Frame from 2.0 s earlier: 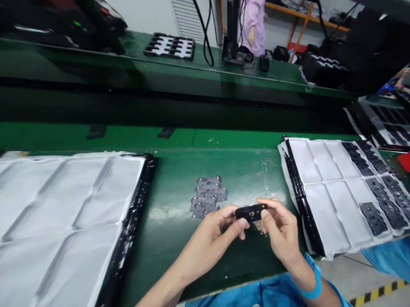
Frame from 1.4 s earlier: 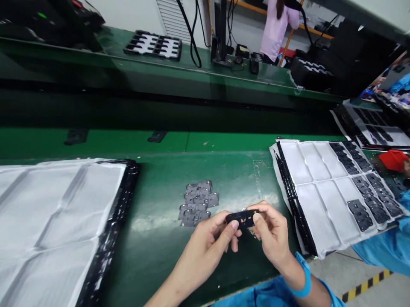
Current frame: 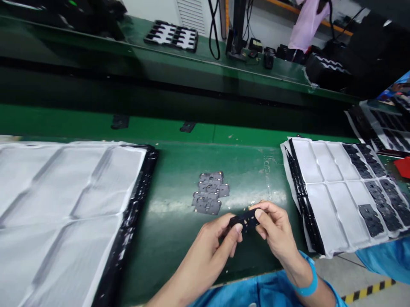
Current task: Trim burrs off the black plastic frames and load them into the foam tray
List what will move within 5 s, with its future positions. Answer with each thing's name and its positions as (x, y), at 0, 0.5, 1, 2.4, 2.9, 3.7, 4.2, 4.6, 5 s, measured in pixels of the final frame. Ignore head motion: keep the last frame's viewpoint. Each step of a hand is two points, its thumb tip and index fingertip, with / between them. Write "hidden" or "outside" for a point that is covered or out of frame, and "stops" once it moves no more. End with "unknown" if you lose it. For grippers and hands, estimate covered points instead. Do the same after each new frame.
black plastic frame: (245, 220) (208, 210) (204, 213) stops
black plastic frame: hidden hidden hidden (246, 229) (250, 223) (249, 222) (245, 221) (241, 217) (241, 220)
left hand: (243, 224)/(239, 243) (200, 208)/(201, 213) (200, 159)/(194, 157) (238, 236)/(242, 248) (241, 230)/(245, 240) (240, 227)/(243, 241) (235, 217)/(247, 224) (232, 209)/(242, 219) (232, 208)/(243, 222)
right hand: (254, 211)/(248, 213) (243, 219)/(237, 225) (248, 214)/(246, 224) (254, 225)/(244, 229) (257, 217)/(248, 225) (265, 215)/(254, 211) (254, 219)/(249, 230) (251, 215)/(248, 231) (252, 220)/(246, 236)

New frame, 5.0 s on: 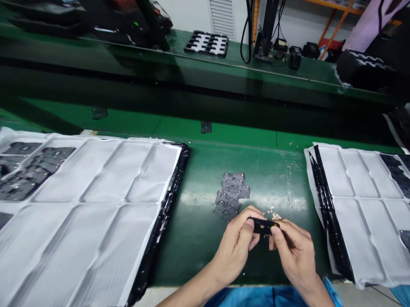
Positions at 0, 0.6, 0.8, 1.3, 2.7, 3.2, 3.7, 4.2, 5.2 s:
black plastic frame: (263, 226) (265, 229) (273, 227) (285, 222) (276, 232) (270, 235) (258, 240) (242, 235) (222, 230)
left hand: (256, 213)/(265, 228) (256, 220)/(266, 233) (264, 229)/(272, 231) (278, 222)/(277, 235) (268, 222)/(271, 243) (258, 226)/(258, 253) (255, 237)/(255, 257) (236, 228)/(236, 253) (231, 208)/(233, 183)
right hand: (274, 228)/(268, 243) (276, 231)/(269, 242) (284, 227)/(280, 243) (291, 222)/(283, 217) (285, 228)/(275, 229) (280, 226)/(273, 239) (269, 224)/(263, 236) (257, 227)/(249, 227) (244, 179)/(241, 180)

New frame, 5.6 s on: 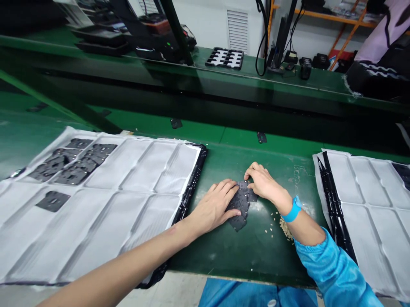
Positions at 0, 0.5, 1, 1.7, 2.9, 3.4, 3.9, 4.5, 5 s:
black plastic frame: (251, 195) (251, 195) (266, 192) (271, 192) (287, 222) (278, 224) (274, 229) (275, 232) (272, 235)
left hand: (241, 211)/(241, 190) (233, 212)/(234, 196) (235, 202)/(233, 189) (264, 196)/(264, 188) (280, 227)/(280, 240) (264, 222)/(266, 238) (266, 220)/(261, 239) (268, 221)/(265, 240) (266, 229)/(268, 247)
right hand: (250, 185)/(244, 180) (259, 174)/(251, 174) (260, 178)/(262, 171) (277, 184)/(270, 181) (295, 215)/(290, 221) (292, 216)/(293, 228) (286, 225)/(282, 231) (284, 228)/(279, 230) (282, 222)/(279, 234)

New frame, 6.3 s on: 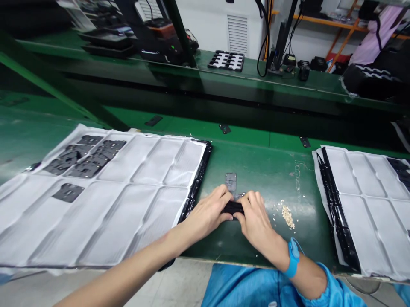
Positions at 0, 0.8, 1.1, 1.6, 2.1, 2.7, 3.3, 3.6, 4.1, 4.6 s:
stack of black plastic frames: (233, 207) (264, 205) (388, 218) outside outside outside outside outside (409, 214) outside
right hand: (241, 212)/(236, 209) (260, 213)/(263, 208) (347, 226)/(359, 217) outside (401, 227)/(395, 218) (393, 217)/(397, 218) (390, 214)/(387, 216) (387, 213)/(388, 216) (400, 216)/(390, 207) (405, 209)/(392, 206)

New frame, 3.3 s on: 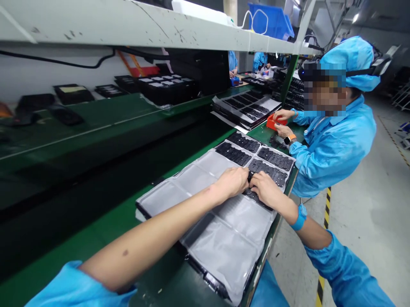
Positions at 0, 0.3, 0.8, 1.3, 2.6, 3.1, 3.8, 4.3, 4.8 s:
left hand: (248, 182)/(244, 178) (249, 186)/(244, 182) (240, 181)/(242, 182) (238, 178)/(240, 179) (236, 182)/(237, 184) (240, 186)/(240, 184) (239, 185)/(239, 183) outside outside
right hand: (251, 188)/(249, 192) (248, 189)/(249, 192) (255, 182)/(247, 183) (251, 176)/(245, 182) (251, 179)/(241, 172) (258, 176)/(247, 170) (276, 181)/(268, 181) outside outside

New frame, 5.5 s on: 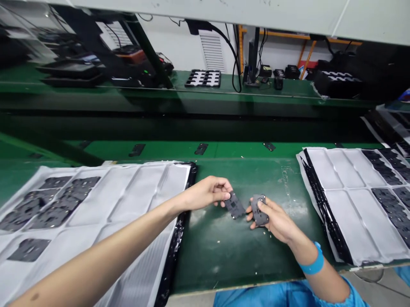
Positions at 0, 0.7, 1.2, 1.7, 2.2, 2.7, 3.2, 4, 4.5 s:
black plastic frame: (234, 205) (257, 210) (278, 202) (358, 196) (406, 171) (373, 176) (365, 161) (370, 175) (366, 176)
small bunch of black plastic frames: (259, 210) (267, 203) (281, 195) (354, 192) (400, 172) (375, 176) (362, 161) (370, 175) (365, 165)
left hand: (234, 197)/(230, 197) (255, 214)/(256, 204) (274, 206)/(272, 193) (348, 201)/(339, 200) (384, 179)/(375, 179) (370, 182)/(360, 175) (357, 166)/(351, 162) (366, 182)/(359, 171) (364, 171)/(354, 164)
right hand: (257, 200)/(251, 202) (266, 207)/(262, 196) unknown

